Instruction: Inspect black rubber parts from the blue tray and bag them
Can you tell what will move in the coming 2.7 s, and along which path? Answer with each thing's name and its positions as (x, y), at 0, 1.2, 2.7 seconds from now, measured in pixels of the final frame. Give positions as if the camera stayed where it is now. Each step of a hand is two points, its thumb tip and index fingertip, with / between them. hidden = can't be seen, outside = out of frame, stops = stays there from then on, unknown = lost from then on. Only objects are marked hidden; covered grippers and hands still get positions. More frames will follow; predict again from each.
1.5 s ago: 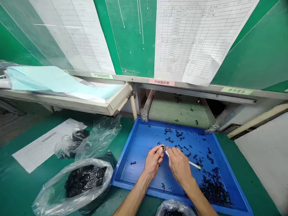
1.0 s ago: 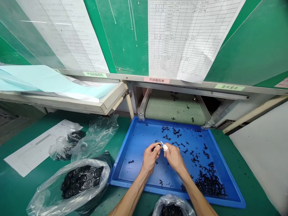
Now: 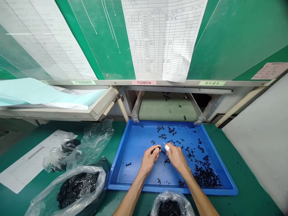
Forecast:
white-handled trimming knife: (171, 151) outside hidden
clear bag of small black parts: (171, 206) (171, 206) (173, 212)
small black rubber part: (159, 148) outside hidden
left hand: (160, 148)/(161, 146) outside outside
right hand: (170, 149)/(166, 149) outside outside

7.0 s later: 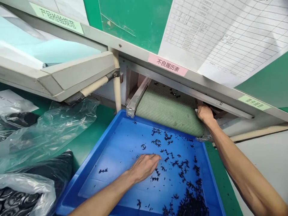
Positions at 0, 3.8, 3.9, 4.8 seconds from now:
left hand: (158, 161)/(162, 160) (149, 144)/(150, 142) (149, 143)/(150, 143) (148, 141)/(147, 141)
right hand: (200, 110)/(197, 109) (154, 86)/(152, 84) unknown

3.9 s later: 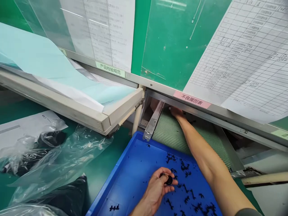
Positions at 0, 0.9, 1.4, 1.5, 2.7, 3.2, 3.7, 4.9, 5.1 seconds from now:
handful of round black rubber parts: (168, 179) (164, 177) (163, 186) (167, 188) (171, 189) (170, 187) (159, 184) outside outside
left hand: (169, 175)/(170, 174) (167, 171)/(166, 171) (164, 166)/(168, 173) (170, 171)/(171, 176) (176, 179)/(174, 180) (179, 185)/(177, 186) (166, 178)/(165, 175) outside outside

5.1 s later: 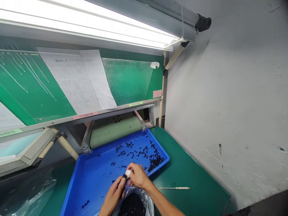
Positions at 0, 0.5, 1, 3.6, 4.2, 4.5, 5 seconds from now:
white-handled trimming knife: (174, 188) (174, 188) (174, 188) hidden hidden hidden (134, 153)
handful of round black rubber parts: (125, 178) (122, 184) (113, 186) hidden hidden hidden hidden
small black rubber part: hidden hidden hidden hidden hidden (116, 123) (123, 150)
left hand: (126, 179)/(126, 187) (121, 180)/(123, 188) (113, 182)/(116, 188) (86, 185)/(90, 179) (115, 126)/(114, 124) (117, 125)/(118, 124) (124, 151)/(124, 149)
right hand: (130, 174)/(125, 172) (125, 182)/(121, 183) (137, 163)/(131, 160) unknown

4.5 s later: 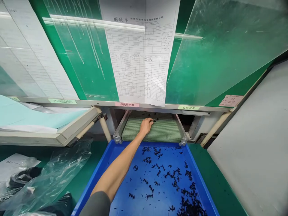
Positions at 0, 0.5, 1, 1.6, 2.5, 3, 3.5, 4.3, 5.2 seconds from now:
white-handled trimming knife: hidden (181, 214) outside outside outside outside outside outside (191, 209)
small black rubber part: (153, 121) (162, 185) (163, 214) (151, 215) hidden hidden hidden hidden hidden
small black rubber part: hidden hidden hidden hidden (154, 120) (168, 165) outside hidden hidden
left hand: (154, 124)/(154, 122) (163, 190)/(162, 180) outside/(162, 208) outside/(150, 213) (155, 124)/(155, 123) (167, 159)/(167, 167) outside (158, 195)/(159, 203) (159, 122)/(159, 126)

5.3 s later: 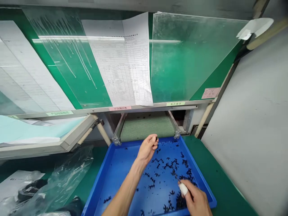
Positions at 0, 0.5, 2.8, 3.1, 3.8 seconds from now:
white-handled trimming knife: (185, 190) outside hidden hidden outside
small black rubber part: (157, 139) (169, 205) hidden hidden hidden
small black rubber part: hidden hidden (144, 119) (157, 154) outside
left hand: (155, 133)/(156, 136) (168, 209)/(168, 197) (146, 121)/(146, 122) (156, 152)/(159, 154) outside
right hand: (185, 192)/(178, 188) outside/(179, 213) unknown

